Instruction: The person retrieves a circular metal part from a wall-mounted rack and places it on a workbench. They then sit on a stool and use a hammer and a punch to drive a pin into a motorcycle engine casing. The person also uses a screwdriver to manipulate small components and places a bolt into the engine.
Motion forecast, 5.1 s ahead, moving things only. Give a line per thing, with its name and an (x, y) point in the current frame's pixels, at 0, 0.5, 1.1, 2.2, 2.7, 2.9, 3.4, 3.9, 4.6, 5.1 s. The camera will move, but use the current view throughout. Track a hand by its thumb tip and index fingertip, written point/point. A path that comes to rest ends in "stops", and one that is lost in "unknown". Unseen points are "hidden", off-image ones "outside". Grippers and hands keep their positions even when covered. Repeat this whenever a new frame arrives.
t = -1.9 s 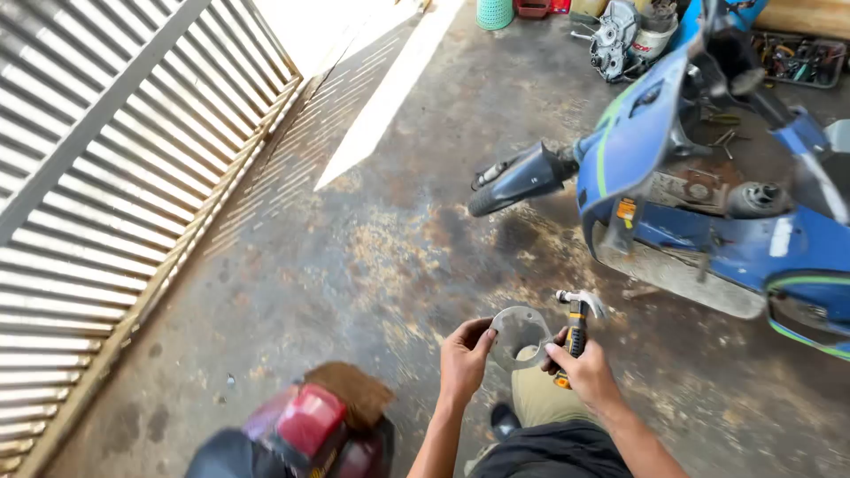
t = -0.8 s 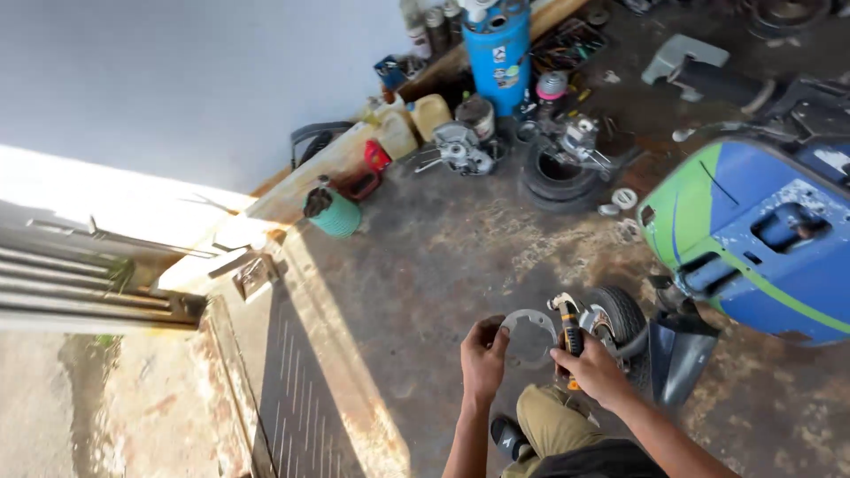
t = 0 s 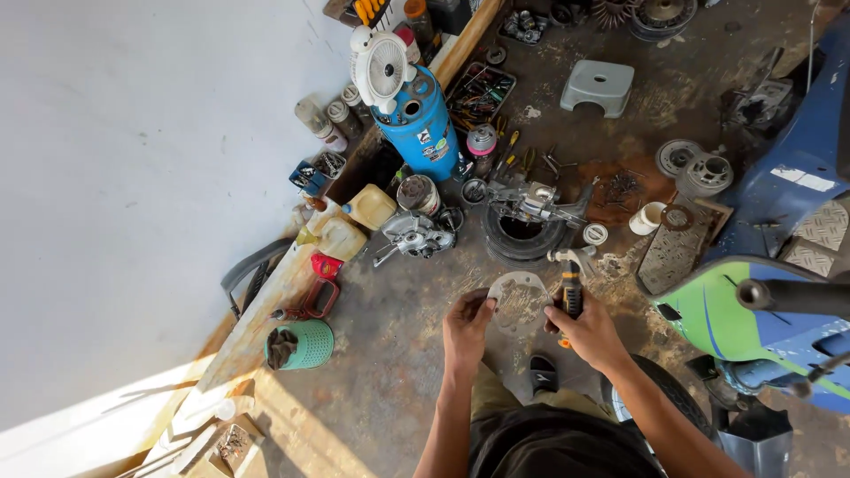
claw hammer with black and yellow handle: (571, 289) (553, 203) (550, 105) outside outside outside outside outside outside outside
flat grey metal ring gasket: (519, 303) (511, 212) (510, 114) outside outside outside outside outside outside outside
flat grey metal ring gasket: (519, 303) (511, 212) (510, 114) outside outside outside outside outside outside outside
left hand: (493, 299)/(489, 293) (487, 207)/(489, 209) (490, 110)/(495, 117) outside outside outside outside outside outside outside
right hand: (549, 309)/(552, 304) (531, 220)/(538, 217) (527, 116)/(536, 112) outside outside outside outside outside outside outside

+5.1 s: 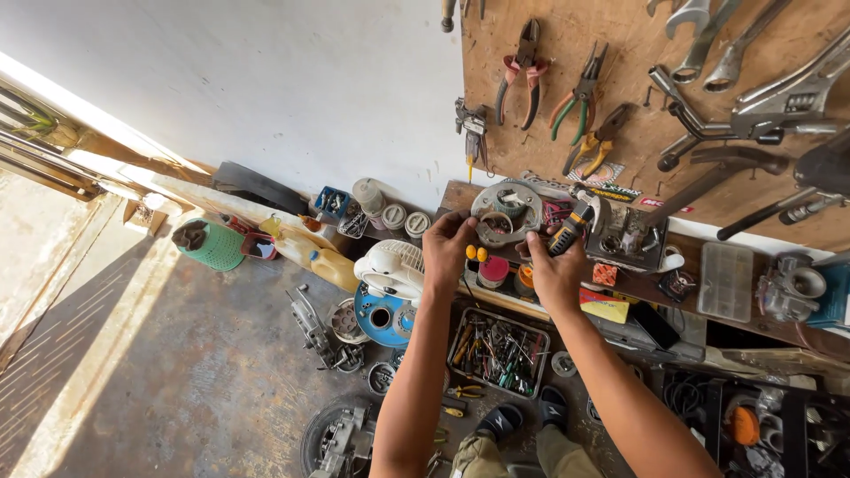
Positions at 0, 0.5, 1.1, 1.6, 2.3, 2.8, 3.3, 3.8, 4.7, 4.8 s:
claw hammer with black and yellow handle: (568, 231) (567, 217) (551, 236) (537, 243) (529, 246) (523, 237) (509, 226) (512, 225) (516, 216) (524, 215)
flat grey metal ring gasket: (506, 212) (493, 174) (484, 144) (480, 139) (477, 136) (472, 143) (467, 150) (466, 145) (463, 152) (466, 167)
flat grey metal ring gasket: (506, 212) (493, 174) (484, 143) (480, 138) (476, 135) (471, 142) (465, 150) (465, 144) (461, 152) (465, 166)
left hand: (478, 219)/(473, 215) (462, 179)/(460, 173) (457, 135)/(461, 128) (459, 121)/(463, 115) (455, 121)/(459, 115) (451, 127)/(454, 122) (446, 141)/(449, 134) (445, 135)/(449, 126) (442, 146)/(439, 137) (442, 160)/(439, 151)
right hand: (536, 237)/(550, 235) (536, 214)/(553, 215) (520, 238)/(529, 238) (510, 247)/(520, 245) (503, 250)/(513, 248) (498, 240)/(505, 240) (489, 232)/(495, 234) (493, 231)/(499, 232) (492, 223)/(506, 223) (487, 219)/(511, 214)

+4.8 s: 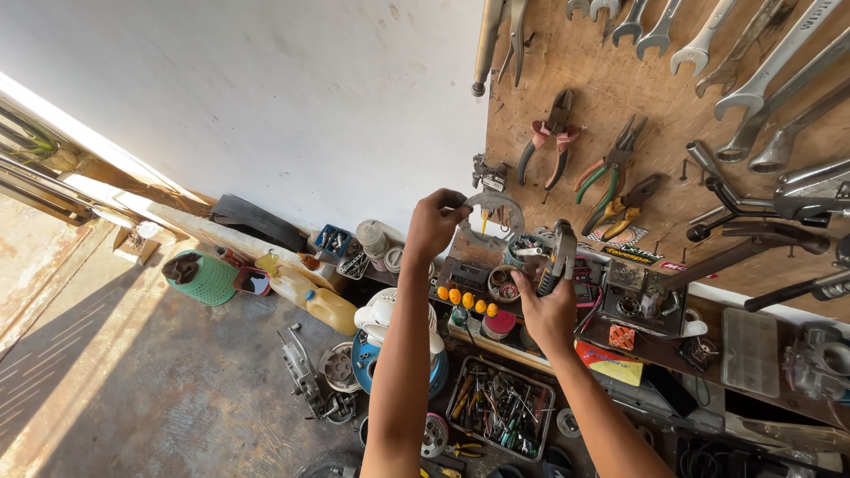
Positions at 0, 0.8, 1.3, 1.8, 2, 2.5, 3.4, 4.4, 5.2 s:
claw hammer with black and yellow handle: (551, 272) (567, 280) (562, 290) (562, 292) (560, 288) (545, 267) (554, 297) (565, 341) outside
flat grey metal ring gasket: (490, 219) (480, 206) (482, 203) (485, 204) (483, 199) (490, 194) stops
flat grey metal ring gasket: (490, 219) (507, 264) (503, 275) (503, 277) (502, 268) (486, 222) (484, 205) (497, 189) (497, 189)
left hand: (468, 212)/(465, 202) (464, 197)/(461, 190) (465, 190)/(464, 183) (469, 190)/(467, 182) (462, 191)/(454, 177) (466, 211)/(465, 205) (466, 188)/(463, 182) (439, 206)/(433, 200) (524, 448)/(541, 454)
right hand: (512, 274)/(537, 270) (533, 287)/(547, 289) (531, 294)/(543, 299) (529, 295)/(542, 301) (529, 291)/(542, 294) (516, 265)/(528, 270) (520, 296)/(533, 301) (537, 341)/(541, 345) outside

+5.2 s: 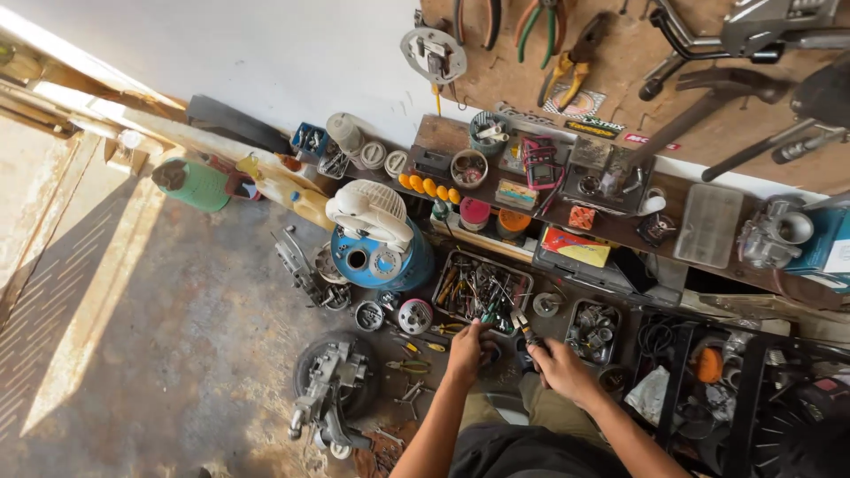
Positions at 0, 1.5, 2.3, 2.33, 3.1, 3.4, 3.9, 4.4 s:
claw hammer with black and yellow handle: (533, 341) (527, 382) (420, 406) (418, 404) (433, 399) (442, 403) (450, 400) (439, 421)
left hand: (473, 321)/(489, 325) (403, 477)/(417, 461) outside/(379, 471) outside/(378, 471) (377, 415)/(376, 411) (384, 416)/(379, 410) (380, 417)/(374, 413) (371, 446)/(364, 442)
right hand: (531, 351)/(537, 366) (519, 383)/(521, 386) (415, 428)/(428, 415) (417, 427)/(429, 414) (442, 404)/(436, 393) (452, 407)/(447, 396) (443, 401)/(443, 392) (406, 405)/(407, 402)

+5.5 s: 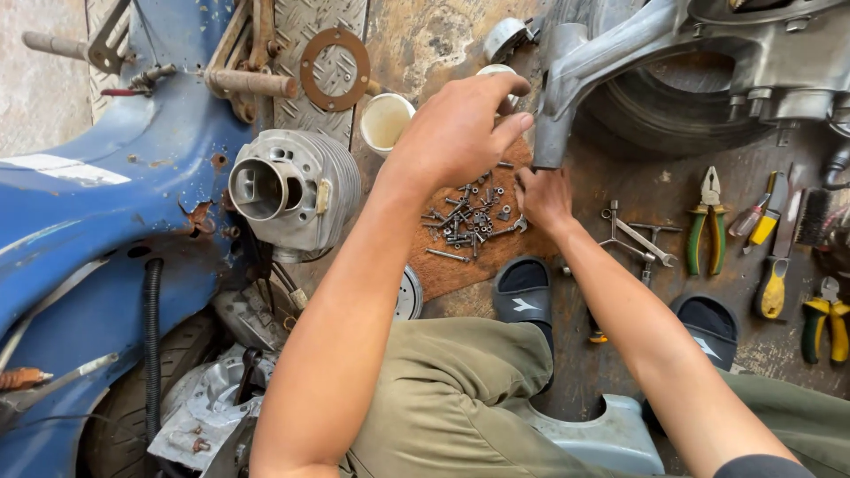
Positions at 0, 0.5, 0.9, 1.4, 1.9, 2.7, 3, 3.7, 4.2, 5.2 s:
long steel bolt with nut: hidden hidden hidden (491, 199) (553, 226) (620, 218) (628, 217) (667, 242) (679, 245) (669, 241)
left hand: (519, 121)/(518, 89) (508, 125)/(509, 95) (501, 125)/(503, 96) (486, 117)/(491, 102) (592, 273)/(588, 194) (616, 227)/(617, 203) (616, 221)/(604, 210) (661, 252)/(660, 241) (672, 258)/(657, 239) (660, 249)/(652, 235)
right hand: (518, 186)/(520, 176) (514, 188)/(516, 181) (494, 172)/(491, 169) (508, 208)/(501, 197) (575, 226)/(572, 202) (621, 253)/(639, 213) (679, 219)/(629, 228) (666, 266)/(672, 225) (663, 284)/(708, 206) (648, 270)/(699, 185)

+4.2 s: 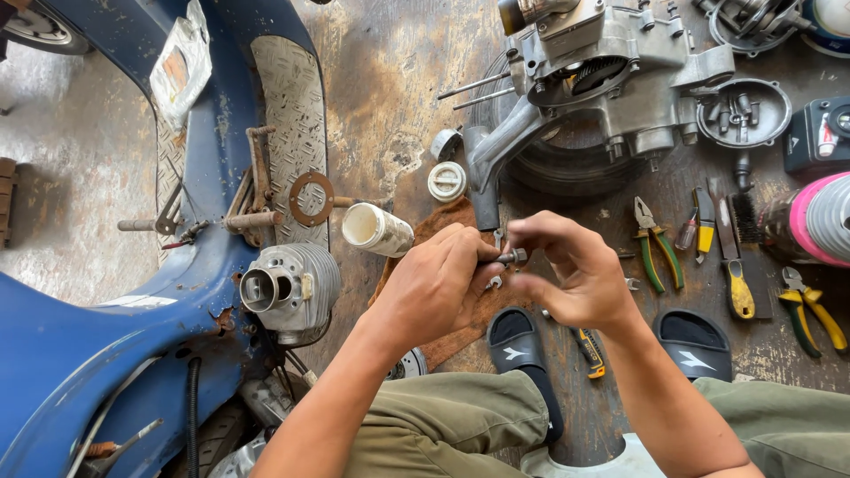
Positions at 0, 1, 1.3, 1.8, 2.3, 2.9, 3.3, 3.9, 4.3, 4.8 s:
long steel bolt with nut: (505, 256) (505, 256) (506, 258) (514, 262) (500, 265) (500, 266) (499, 264) (498, 261) (493, 267) (491, 267)
left hand: (500, 265)/(489, 256) (494, 262)/(488, 254) (494, 262)/(498, 253) (497, 260)/(505, 261) (493, 255)/(469, 271) (489, 253)/(465, 274) (485, 249)/(464, 274) (486, 243)/(474, 283) (485, 262)/(493, 271) (446, 213)/(493, 248)
right hand: (510, 283)/(513, 229) (508, 278)/(512, 218) (509, 282)/(517, 244) (509, 275)/(517, 254) (513, 273)/(509, 249) (508, 281)/(505, 247) (508, 284)/(506, 249) (509, 268)/(506, 257) (511, 275)/(510, 262) (519, 267)/(517, 257)

